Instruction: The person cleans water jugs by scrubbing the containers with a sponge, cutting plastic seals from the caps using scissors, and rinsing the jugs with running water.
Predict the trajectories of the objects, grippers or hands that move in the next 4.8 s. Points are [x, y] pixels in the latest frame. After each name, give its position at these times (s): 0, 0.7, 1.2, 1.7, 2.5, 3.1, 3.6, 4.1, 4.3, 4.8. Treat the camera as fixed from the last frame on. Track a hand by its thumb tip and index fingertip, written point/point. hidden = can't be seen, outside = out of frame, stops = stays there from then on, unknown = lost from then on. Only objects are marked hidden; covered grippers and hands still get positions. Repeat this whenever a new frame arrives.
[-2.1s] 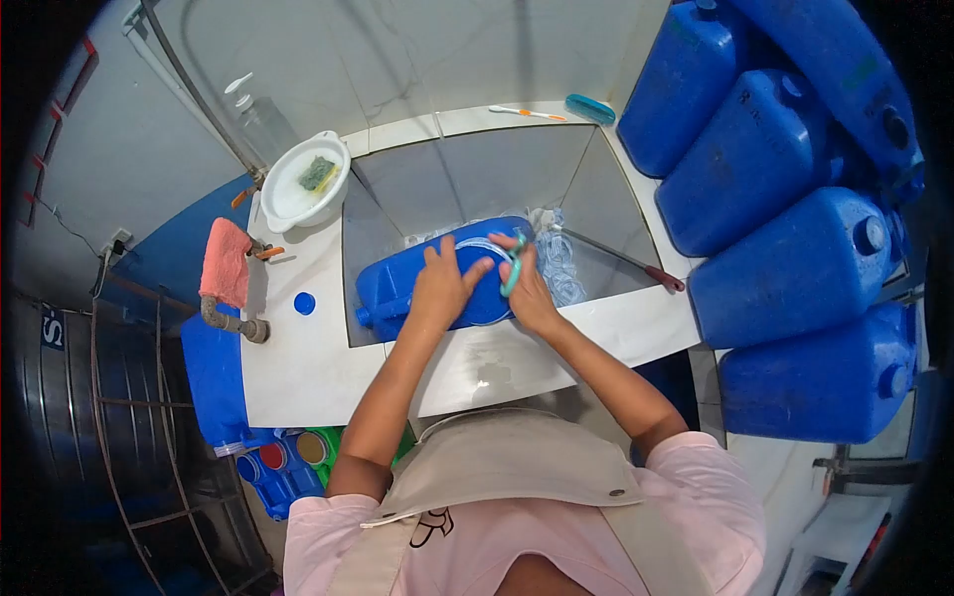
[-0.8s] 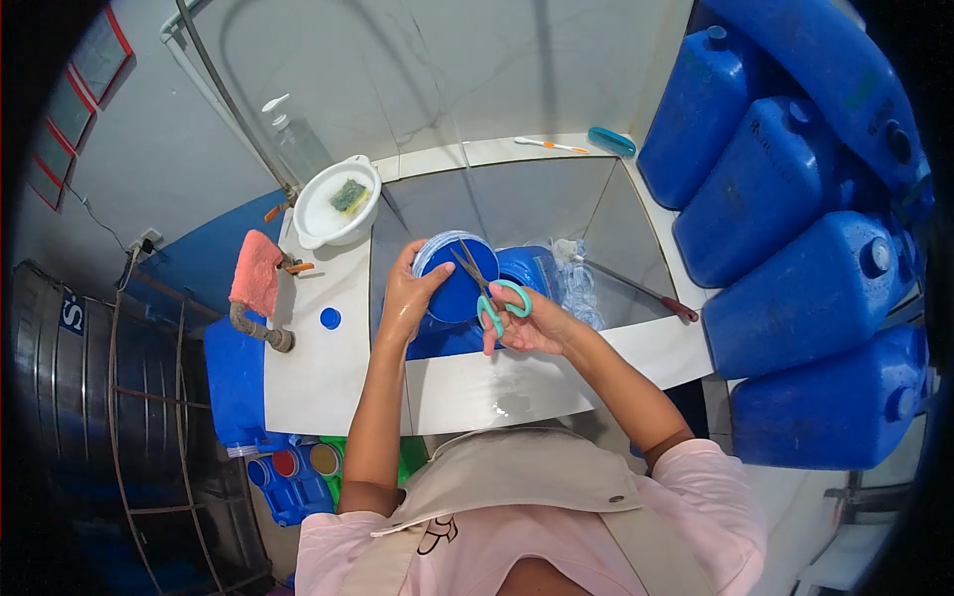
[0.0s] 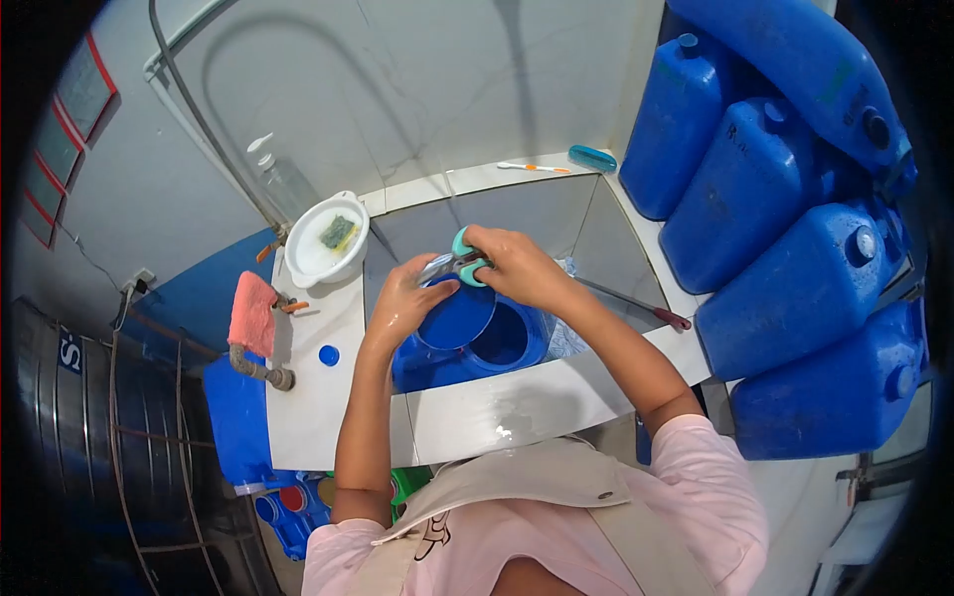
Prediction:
blue wide-mouth water jug: [471, 346] [471, 346] [471, 346] [471, 346] [471, 346] [471, 346] [471, 346] [482, 305] [481, 287] [477, 289]
large round blue lid: [455, 310] [431, 233] [393, 246] [461, 227] [380, 276] [444, 241] [327, 341] [319, 345] stops
teal-handled scissors: [459, 261] [551, 216] [471, 179] [456, 180] stops
yellow and green sponge: [338, 232] [338, 232] [338, 232] [338, 232] [325, 229] [393, 238] [459, 317] [468, 241] [490, 188] [472, 223]
left hand: [454, 284]/[449, 267] [417, 254]/[397, 242] [366, 245]/[366, 243] [446, 203]/[455, 206] [365, 278]/[366, 266] [386, 239]/[414, 233] [286, 337]/[303, 341] [436, 305]/[427, 284] [445, 284]/[438, 266] [442, 259]/[427, 270]
right hand: [473, 268]/[472, 247] [548, 221]/[554, 222] [481, 179]/[484, 166] [439, 184]/[438, 192] [335, 236]/[328, 224] [403, 240]/[395, 230] [463, 318]/[452, 312] [471, 244]/[461, 247] [491, 198]/[490, 196] [475, 231]/[473, 219]

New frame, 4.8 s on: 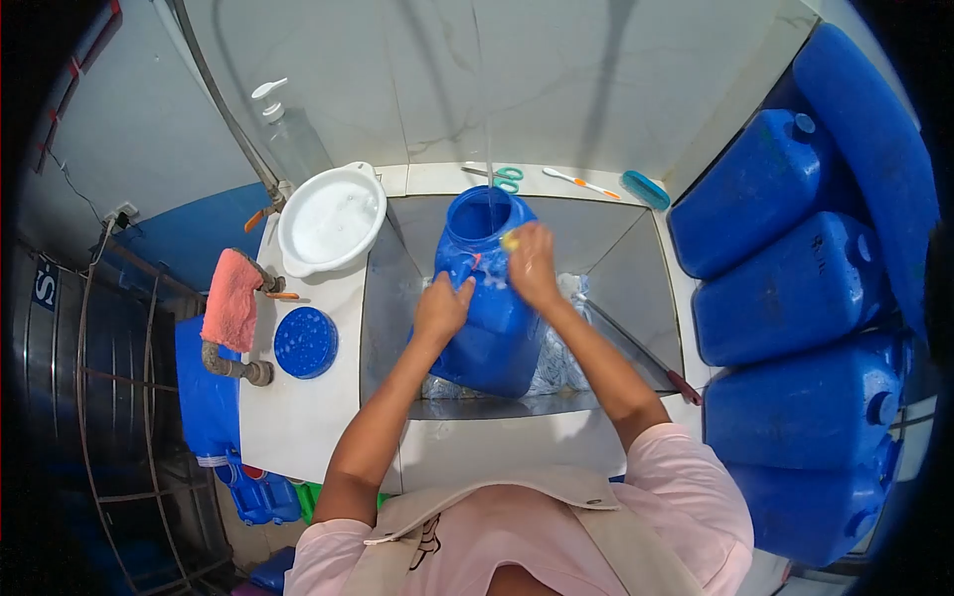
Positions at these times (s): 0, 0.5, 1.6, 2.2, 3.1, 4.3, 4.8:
blue wide-mouth water jug: [487, 298] [460, 317] [474, 331] [544, 312] [533, 301] [504, 315] [535, 337]
yellow and green sponge: [510, 241] [450, 332] [549, 249] [570, 257] [608, 270] [594, 318] hidden
left hand: [469, 282]/[447, 286] [409, 305]/[406, 316] [472, 319]/[453, 315] [587, 284]/[589, 280] [573, 266]/[564, 265] [525, 353]/[525, 330] [546, 492]/[553, 482]
right hand: [513, 255]/[514, 239] [463, 330]/[459, 319] [546, 243]/[532, 246] [614, 244]/[597, 241] [600, 281]/[599, 268] [587, 309]/[583, 300] [565, 423]/[559, 410]

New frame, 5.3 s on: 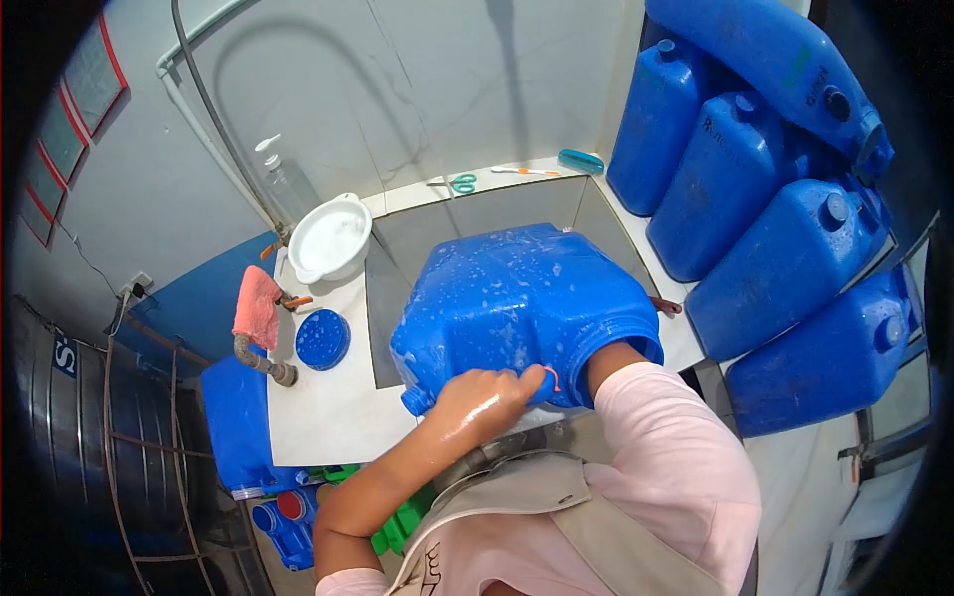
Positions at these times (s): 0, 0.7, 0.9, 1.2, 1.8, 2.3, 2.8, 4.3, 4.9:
blue wide-mouth water jug: [519, 316] [511, 300] [513, 301] [517, 298] [499, 294] [462, 285] [452, 275] [474, 244] [455, 284]
yellow and green sponge: hidden hidden hidden hidden [573, 313] [327, 238] stops
left hand: [522, 392]/[527, 378] [528, 330]/[528, 322] [531, 338]/[530, 329] [529, 380]/[531, 373] [504, 323]/[503, 305] [454, 277]/[438, 259] [427, 262]/[420, 271] [460, 225]/[447, 215] [425, 269]/[417, 280]
right hand: [480, 319]/[471, 305] [591, 328]/[588, 319] [586, 342]/[580, 336] [518, 316]/[516, 307] [582, 308]/[570, 310] [367, 202]/[371, 200] [435, 177]/[432, 182] [433, 166]/[430, 171] [441, 180]/[440, 184]

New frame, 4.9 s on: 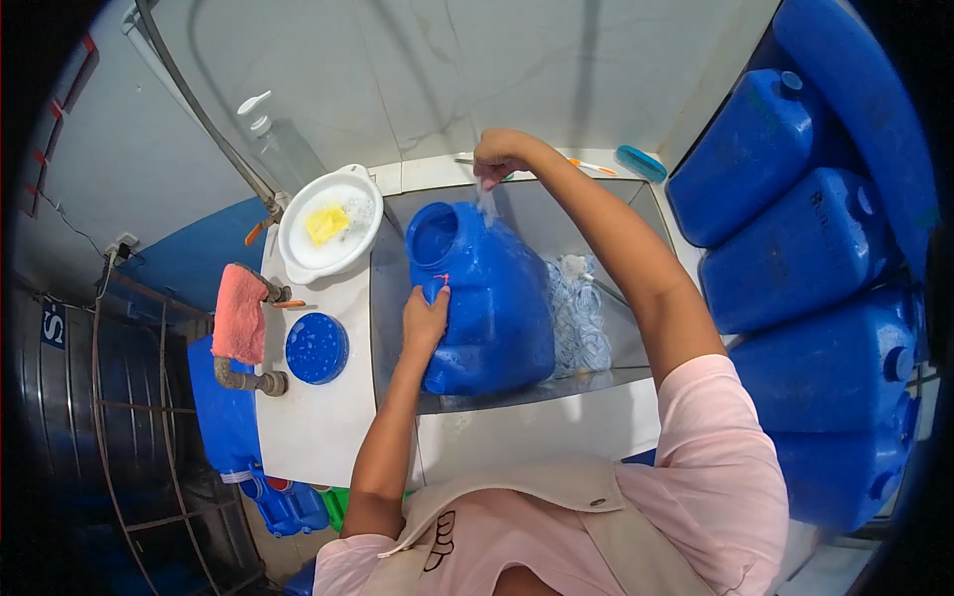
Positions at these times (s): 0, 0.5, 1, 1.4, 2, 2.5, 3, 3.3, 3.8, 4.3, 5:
blue wide-mouth water jug: [480, 305] [499, 265] [489, 287] [484, 293] [505, 257] [495, 279] [493, 298] [439, 215] [380, 247] [398, 282] [434, 260]
left hand: [446, 285]/[433, 293] [485, 234]/[460, 226] [468, 272]/[458, 271] [464, 275]/[448, 272] [487, 222]/[476, 202] [474, 238]/[464, 249] [426, 317]/[435, 313] [390, 329]/[417, 321] [317, 411]/[349, 383] [311, 428]/[345, 402] [206, 419]/[222, 360]
right hand: [479, 174]/[476, 177] [466, 158]/[459, 160] [475, 160]/[477, 167] [478, 164]/[477, 169] [466, 156]/[464, 164] [469, 168]/[470, 168] [476, 256]/[467, 218] [385, 80]/[392, 24] [410, 27]/[425, 17] [406, 59]/[432, 47] [590, 153]/[576, 140]

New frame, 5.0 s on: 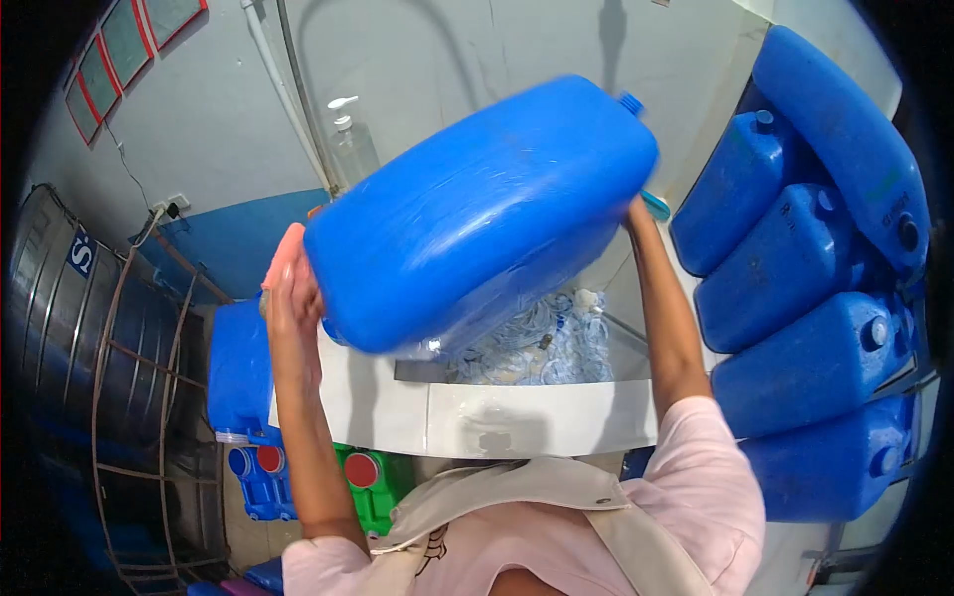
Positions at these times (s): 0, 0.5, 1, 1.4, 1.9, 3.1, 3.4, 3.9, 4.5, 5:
blue wide-mouth water jug: [477, 221] [598, 232] [583, 243] [535, 291] [503, 291] [502, 306] [506, 314] [450, 290] [427, 284] [426, 283]
teal-handled scissors: [509, 175] [509, 175] [509, 175] [509, 175] [509, 175] [521, 192] [506, 246] [639, 253] [647, 273] [627, 283]
small printed plastic seal: hidden hidden hidden hidden hidden hidden hidden [573, 287] [552, 277] [555, 271]
left hand: [287, 268]/[305, 248] [732, 171]/[697, 123] [453, 167]/[454, 168] [522, 273]/[509, 255] [473, 274]/[455, 266] [481, 323]/[472, 313] [482, 331]/[473, 320] [331, 245]/[320, 232] [306, 233]/[303, 230] [306, 245]/[304, 242]
right hand: [597, 175]/[589, 167] [599, 282]/[590, 271] [664, 265]/[659, 251] [531, 260]/[539, 221] [521, 197]/[522, 193] [534, 204]/[537, 201] [509, 254]/[518, 255] [640, 271]/[639, 253] [639, 290]/[637, 268] [622, 309]/[631, 298]

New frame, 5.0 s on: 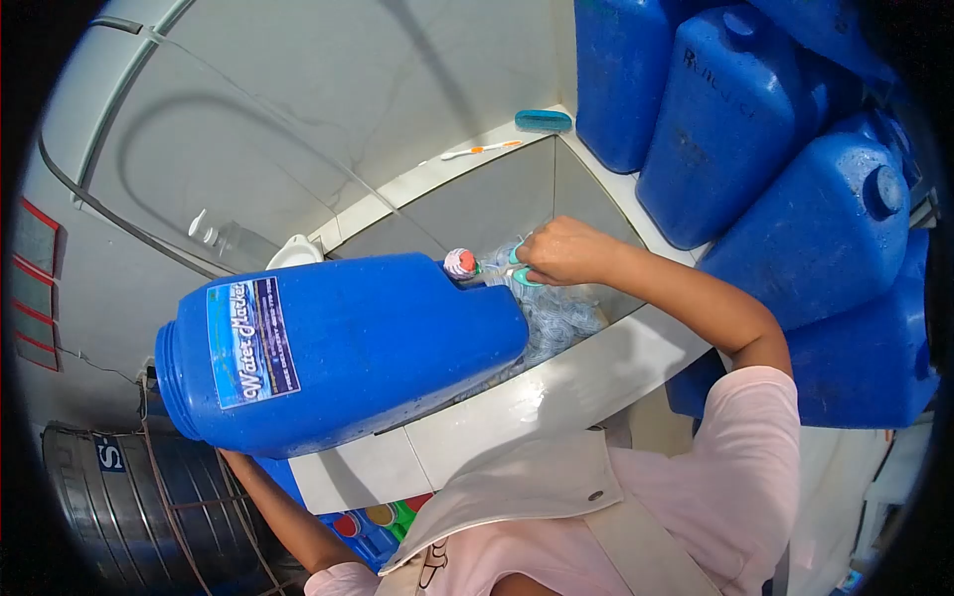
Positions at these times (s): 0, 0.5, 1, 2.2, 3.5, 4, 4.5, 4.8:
blue wide-mouth water jug: [340, 352] [340, 350] [368, 342] [425, 296] [429, 293] [312, 265] [311, 301] [263, 308]
teal-handled scissors: [510, 268] [479, 238] [434, 214] [341, 200] [341, 200] hidden hidden hidden
small printed plastic seal: [458, 264] [448, 252] [449, 240] hidden hidden hidden hidden hidden
left hand: [224, 390]/[223, 386] [229, 405]/[229, 401] [248, 378]/[244, 375] [393, 293]/[389, 299] [393, 283]/[410, 283] [354, 365]/[372, 357] [314, 439]/[332, 418] [262, 458]/[282, 437]
right hand: [537, 279]/[544, 261] [464, 252]/[467, 249] [455, 240]/[455, 232] [373, 206]/[374, 211] [418, 269]/[393, 244] [232, 153]/[222, 133] [246, 157]/[265, 129] [237, 154]/[264, 128]

